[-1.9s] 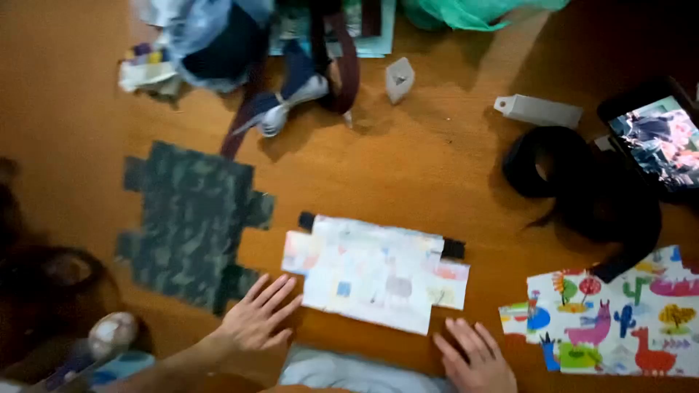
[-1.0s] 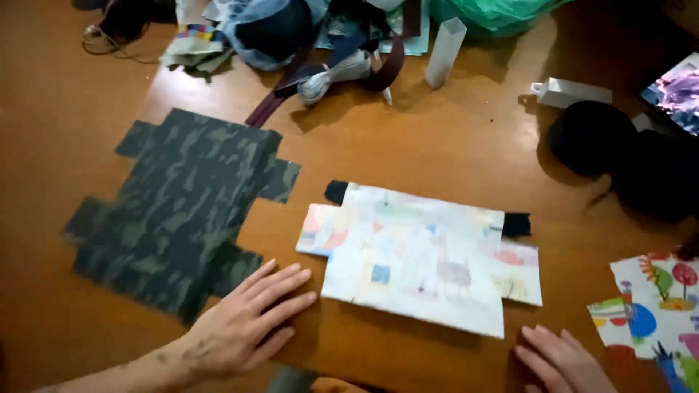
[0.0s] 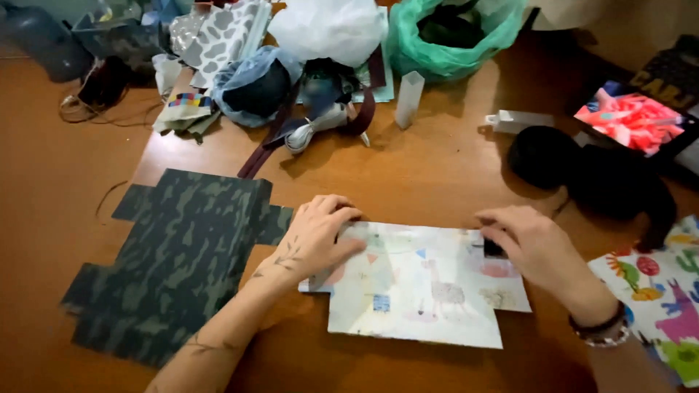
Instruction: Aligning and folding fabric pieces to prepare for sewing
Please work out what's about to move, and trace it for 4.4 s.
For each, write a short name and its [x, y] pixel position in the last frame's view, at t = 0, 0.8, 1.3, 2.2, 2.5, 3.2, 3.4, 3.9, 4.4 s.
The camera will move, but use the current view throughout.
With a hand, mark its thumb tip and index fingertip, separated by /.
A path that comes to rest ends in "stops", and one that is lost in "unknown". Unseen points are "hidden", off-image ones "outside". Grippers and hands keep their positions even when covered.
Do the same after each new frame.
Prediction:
camouflage fabric panel with pale gray backing: hidden hidden [418, 278] [417, 311] [417, 312] [419, 239] [409, 226] [441, 219] [414, 262]
llama print panel with yellow and maroon llamas: [415, 284] [411, 287] [415, 339] [436, 382] [469, 382] [402, 335] [425, 307] [421, 282] hidden
left hand: [363, 243]/[361, 219] [356, 246]/[351, 232] [345, 297]/[348, 293] [327, 305]/[326, 308] [338, 220]/[338, 228] [369, 241]/[379, 231] [372, 330]/[391, 259] [357, 254]/[367, 249] [332, 365]/[349, 357]
right hand: [484, 233]/[477, 219] [471, 247]/[476, 239] [509, 305]/[520, 309] [510, 340]/[505, 345] [510, 341]/[509, 350] [539, 260]/[542, 252] [533, 227]/[540, 225] [564, 253]/[563, 244] [528, 348]/[518, 336]

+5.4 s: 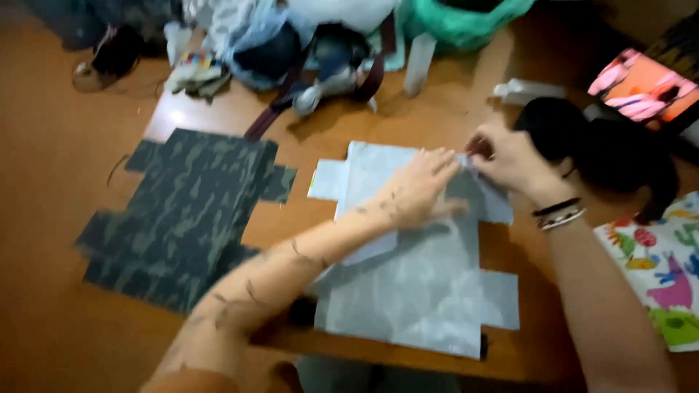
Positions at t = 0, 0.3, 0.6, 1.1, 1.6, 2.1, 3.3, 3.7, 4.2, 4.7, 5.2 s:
wide black zipper strip: [466, 122] [466, 122] [466, 122] [466, 122] [466, 122] [466, 122] [466, 122] [466, 122] [466, 152] [633, 220] [595, 217]
left hand: [464, 208]/[460, 166] [469, 228]/[460, 171] [468, 228]/[460, 174] [433, 209]/[411, 176] [442, 209]/[410, 169] [442, 212]/[406, 173] [417, 206]/[379, 161] [418, 215]/[389, 182] [405, 213]/[394, 168] [384, 189]/[366, 150] [374, 144]/[377, 138]
right hand: [475, 161]/[473, 149] [467, 165]/[464, 154] [493, 153]/[491, 145] [417, 159]/[411, 146] [420, 157]/[415, 146] [458, 138]/[458, 116] [438, 137]/[430, 124] [464, 151]/[459, 141] [504, 154]/[504, 150] outside/[694, 241] [468, 243]/[478, 215]

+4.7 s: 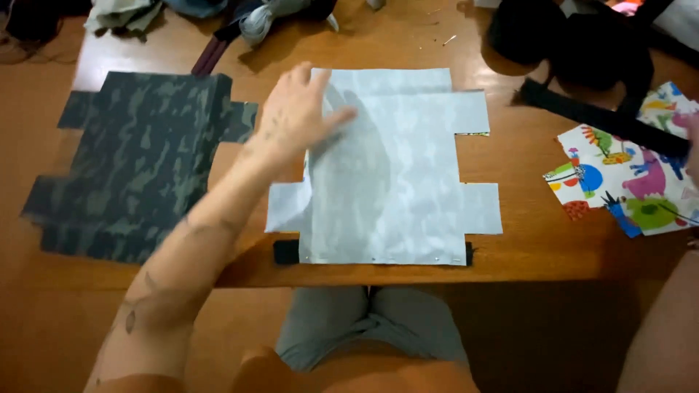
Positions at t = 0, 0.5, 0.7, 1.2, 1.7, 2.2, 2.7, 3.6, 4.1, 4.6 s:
camouflage fabric panel with pale gray backing: [382, 166] [384, 159] [380, 146] [421, 282] [388, 267] [382, 254] [376, 254] [368, 251] [362, 260] [361, 257]
wide black zipper strip: [606, 118] [574, 105] stops
narrow black zipper half: hidden hidden hidden hidden [299, 213] [299, 219] [295, 216] [296, 217] [300, 228] [292, 227]
left hand: [354, 113]/[329, 72] [336, 63]/[339, 55] [340, 36]/[340, 36] [341, 355]/[356, 347] [362, 320]/[363, 305] [334, 274]/[318, 263] [291, 227]/[282, 224] [290, 218]/[285, 223] [291, 233]/[291, 230] [284, 233]/[284, 236]
right hand: [677, 114]/[663, 131] [446, 156]/[454, 126] [446, 142]/[453, 115] [512, 106]/[511, 98] [319, 213]/[313, 199] [295, 213]/[289, 207] [295, 216]/[296, 219] [288, 210]/[292, 212] [293, 219]/[298, 226] [289, 229]/[289, 229]

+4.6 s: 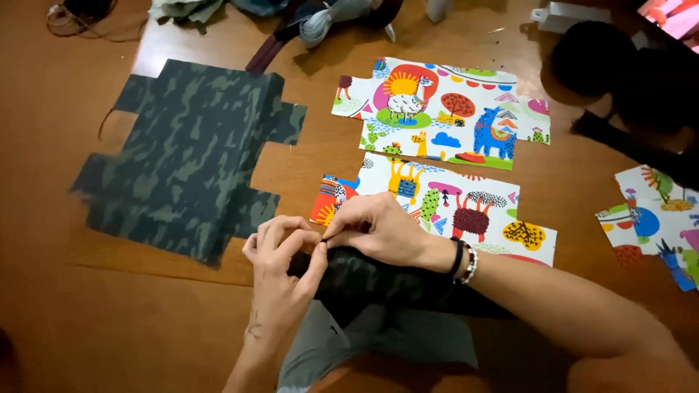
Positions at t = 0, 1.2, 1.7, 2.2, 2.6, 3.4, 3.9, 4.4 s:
camouflage fabric panel with pale gray backing: [399, 282] [399, 286] [409, 283] [410, 290] [421, 285] [429, 283] [429, 283] [421, 280]
narrow black zipper half: [330, 240] [339, 243] [409, 250] [413, 250] [409, 254] [597, 189] [439, 64] [397, 81]
left hand: [322, 246]/[321, 249] [328, 243]/[330, 247] [337, 256]/[335, 249] [393, 279]/[367, 257] [397, 287]/[357, 252] [400, 293]/[385, 249] [402, 309]/[403, 294] [356, 310]/[343, 315]
right hand: [326, 242]/[327, 242] [327, 235]/[330, 236] [341, 212]/[343, 215] [373, 192]/[373, 191] [344, 228]/[347, 223] outside/[695, 102] [450, 76]/[450, 59] [389, 63]/[385, 45]

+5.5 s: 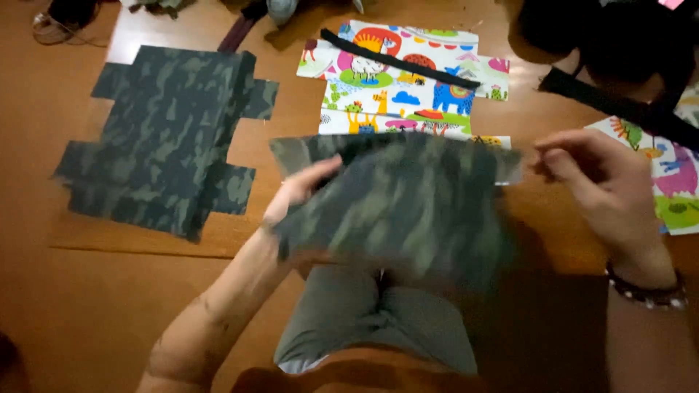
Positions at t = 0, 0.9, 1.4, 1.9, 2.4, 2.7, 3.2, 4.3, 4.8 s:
camouflage fabric panel with pale gray backing: [399, 202] [405, 183] [413, 175] [422, 205] [420, 218] [425, 165] [408, 149] stops
narrow black zipper half: [399, 63] [399, 63] [399, 63] [399, 63] [399, 63] [399, 63] [378, 83] [391, 48] [390, 51]
left hand: [334, 172]/[348, 170] [396, 245]/[387, 204] [408, 233]/[410, 219] [378, 249]/[389, 241] [362, 222]/[380, 214] [362, 166]/[373, 167] [364, 141]/[372, 120] [354, 157]/[365, 84] [337, 163]/[367, 83]
right hand: [548, 153]/[537, 149] [454, 212]/[443, 174] [469, 103]/[446, 88] unknown

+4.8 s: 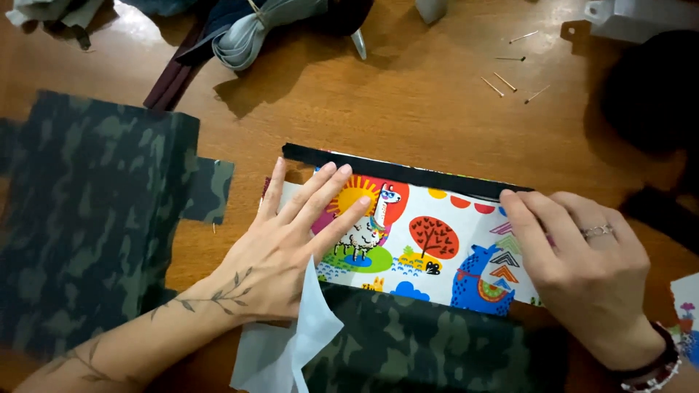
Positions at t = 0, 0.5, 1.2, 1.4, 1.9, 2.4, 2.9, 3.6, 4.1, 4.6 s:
camouflage fabric panel with pale gray backing: [421, 344] [421, 344] [421, 344] [425, 371] [394, 322] [401, 312] [408, 277] [402, 270] [406, 257] [405, 265]
narrow black zipper half: [406, 176] [405, 175] [408, 175] [322, 109] stops
left hand: [323, 288]/[368, 200] [341, 298]/[366, 202] [352, 286]/[370, 225] [326, 328]/[363, 325] [325, 232]/[316, 242] [314, 248]/[288, 187] [317, 297]/[312, 259] [296, 266]/[279, 211] [331, 207]/[276, 153] [315, 187]/[293, 176]
right hand: [525, 204]/[512, 195] [526, 198]/[518, 200] [557, 194]/[537, 191] [564, 209]/[554, 193] [553, 250]/[534, 203] [663, 173]/[625, 162] [556, 204]/[577, 187] [535, 253]/[567, 213] [533, 231]/[568, 210] [539, 242]/[562, 222]

